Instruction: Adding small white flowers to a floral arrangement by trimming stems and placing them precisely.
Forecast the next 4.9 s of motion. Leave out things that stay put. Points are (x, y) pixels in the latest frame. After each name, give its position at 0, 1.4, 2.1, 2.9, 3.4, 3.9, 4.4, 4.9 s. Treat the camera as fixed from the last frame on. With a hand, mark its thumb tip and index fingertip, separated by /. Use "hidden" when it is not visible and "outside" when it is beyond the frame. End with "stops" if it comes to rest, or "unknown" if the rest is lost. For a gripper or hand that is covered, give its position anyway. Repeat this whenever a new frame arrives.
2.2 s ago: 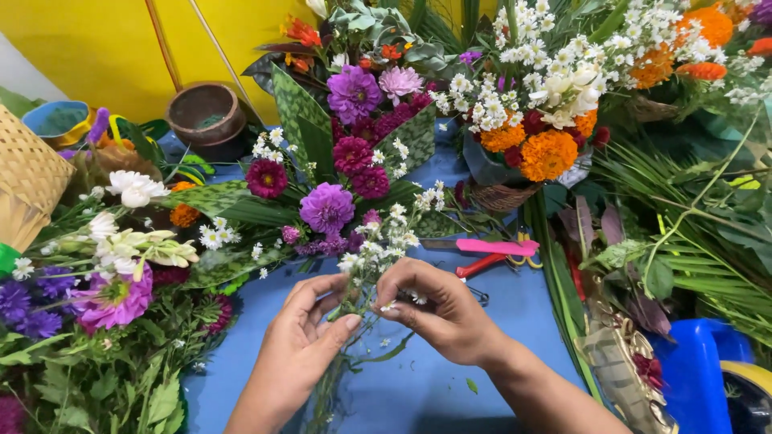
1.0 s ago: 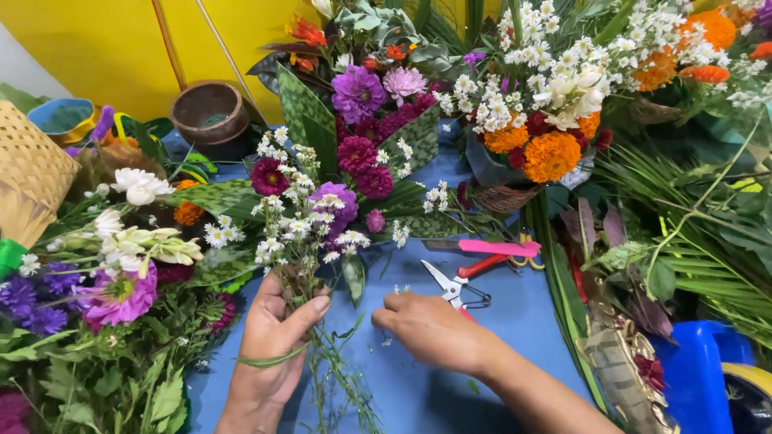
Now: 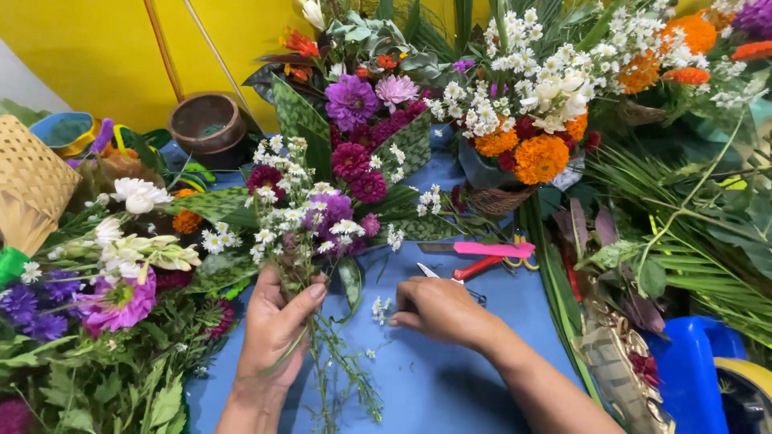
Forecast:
bunch of small white flower stems: (299, 253) (266, 262) (276, 264) (307, 264) (336, 272) (341, 273) (345, 274) (348, 277)
red-handled pruning shears: (458, 278) (458, 278) (456, 305) (433, 319) (395, 340) (393, 341) (394, 346) (397, 351)
left hand: (318, 288)/(304, 259) (284, 301)/(272, 279) (299, 304)/(288, 270) (330, 309)/(317, 275) (349, 319)/(334, 289) (356, 320)/(343, 293) (363, 325)/(349, 297) (369, 329)/(356, 299)
right hand: (396, 321)/(408, 313) (511, 312)/(487, 320) (450, 335)/(453, 276) (432, 335)/(408, 304) (394, 358)/(380, 348) (391, 359)/(381, 352) (392, 364)/(383, 359) (398, 370)/(391, 368)

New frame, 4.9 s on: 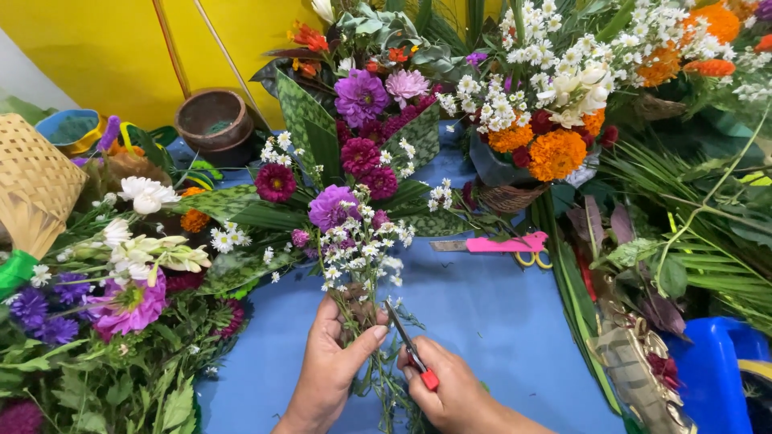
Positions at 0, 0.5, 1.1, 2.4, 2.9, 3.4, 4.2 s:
bunch of small white flower stems: (359, 275) (333, 272) (354, 279) (366, 283) (367, 283) (365, 280) (375, 282)
red-handled pruning shears: (410, 350) (469, 310) (429, 345) (414, 355) (414, 355) (415, 352) (430, 350)
left hand: (381, 329)/(368, 297) (340, 309)/(344, 291) (364, 322)/(353, 296) (381, 328)/(368, 302) (382, 329)/(367, 300) (379, 328)/(366, 302) (372, 328)/(381, 297)
right hand: (410, 369)/(404, 367) (454, 317)/(439, 307) (422, 369)/(410, 361) (407, 373)/(402, 371) (410, 374)/(405, 373) (411, 373)/(407, 370) (420, 372)/(411, 365)

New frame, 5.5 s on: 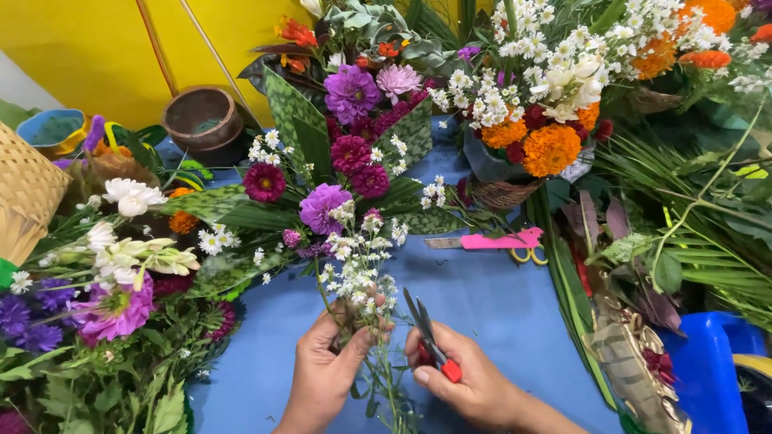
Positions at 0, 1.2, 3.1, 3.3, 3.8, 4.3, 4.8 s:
bunch of small white flower stems: (362, 287) (382, 279) (429, 252) (426, 254) (411, 259) (394, 273) (392, 277)
red-handled pruning shears: (431, 344) (438, 353) (456, 331) (453, 333) (440, 340) (442, 346) (441, 349)
left hand: (375, 329)/(377, 299) (368, 324)/(383, 320) (286, 401)/(298, 363) (385, 343)/(400, 321) (416, 331)/(415, 327) (400, 328)/(406, 314) (396, 327)/(403, 302)
right hand: (417, 367)/(409, 358) (413, 364)/(407, 372) (428, 334)/(427, 339) (427, 341)/(422, 339) (418, 353)/(415, 345) (421, 360)/(418, 370) (420, 370)/(415, 380)

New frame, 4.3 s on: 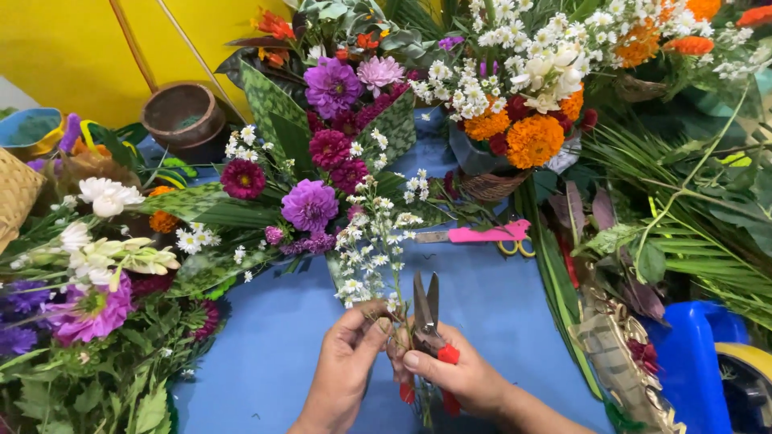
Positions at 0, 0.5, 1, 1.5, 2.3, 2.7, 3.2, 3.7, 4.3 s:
bunch of small white flower stems: (379, 268) (377, 272) (366, 279) (373, 279) (336, 294) (285, 281) (267, 264) stops
red-handled pruning shears: (427, 340) (424, 343) (421, 348) (428, 349) (408, 351) (442, 305) (432, 305) (442, 283) (453, 288)
left hand: (386, 323)/(392, 309) (381, 322)/(390, 296) (383, 327)/(384, 318) (384, 329)/(389, 324) (389, 341)/(397, 327) (339, 313)/(352, 312) (313, 311)/(317, 299) (318, 312)/(322, 301) (311, 308)/(314, 298)
right hand: (405, 355)/(403, 364) (403, 365)/(400, 375) (402, 371)/(395, 383) (409, 368)/(406, 376) (393, 370)/(389, 377) (421, 319)/(413, 309) (435, 323)/(424, 290) (448, 299)/(426, 262) (423, 304)/(440, 247)

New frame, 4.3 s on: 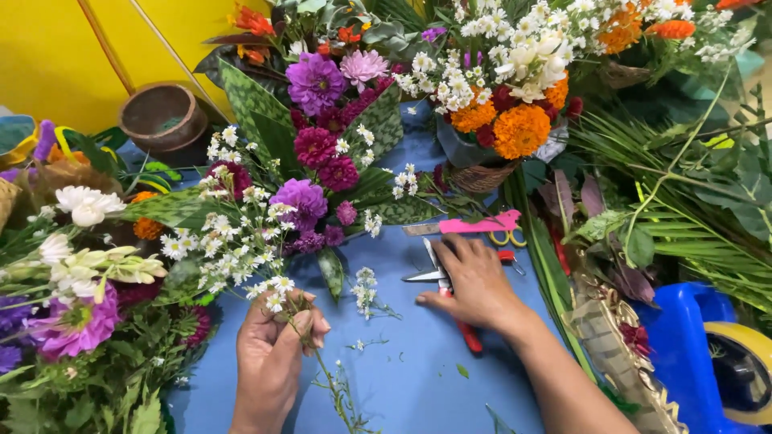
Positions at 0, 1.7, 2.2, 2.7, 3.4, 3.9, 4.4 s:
bunch of small white flower stems: (259, 265) (108, 230) (261, 260) (266, 277) (297, 287) (306, 284) (311, 283)
left hand: (305, 312)/(307, 302) (189, 268)/(198, 249) (300, 315)/(304, 302) (305, 332)/(307, 303) (331, 354)/(322, 308) (335, 348)/(333, 325) (339, 349)/(338, 312)

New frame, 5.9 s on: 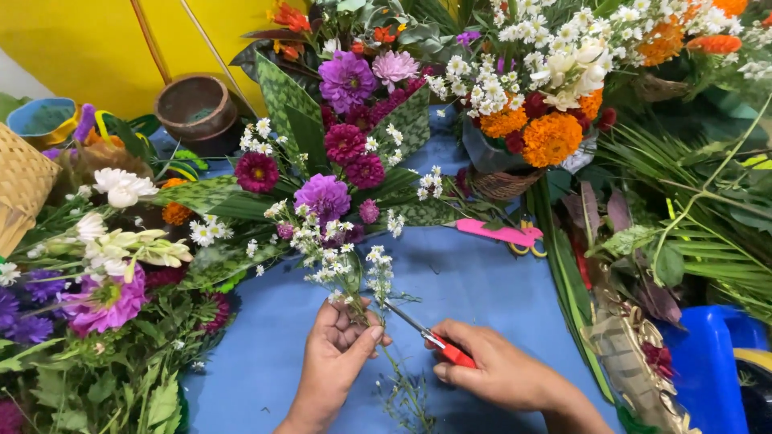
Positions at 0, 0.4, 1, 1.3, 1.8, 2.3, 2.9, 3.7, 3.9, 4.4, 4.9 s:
bunch of small white flower stems: (339, 275) (342, 274) (345, 272) (347, 272) (346, 273) (345, 272) (339, 271) (356, 273) (352, 278) (363, 277) (359, 277)
red-handled pruning shears: (432, 338) (420, 343) (417, 346) (419, 346) (419, 347) (418, 345) (427, 332) (420, 344) (420, 346) (422, 350) (421, 352)
left hand: (376, 328)/(366, 304) (379, 328)/(366, 306) (381, 328)/(366, 309) (382, 329)/(364, 310) (382, 328)/(365, 312) (380, 329)/(364, 311) (371, 324)/(367, 301) (375, 328)/(367, 324) (376, 330)/(367, 330) (383, 339)/(373, 325) (381, 339)/(375, 331)
right hand: (438, 371)/(434, 352) (420, 372)/(425, 360) (414, 372)/(423, 367) (414, 373)/(422, 368) (413, 374)/(423, 369) (413, 374)/(420, 368) (420, 361)/(419, 356) (417, 374)/(417, 359) (416, 374)/(415, 358) stops

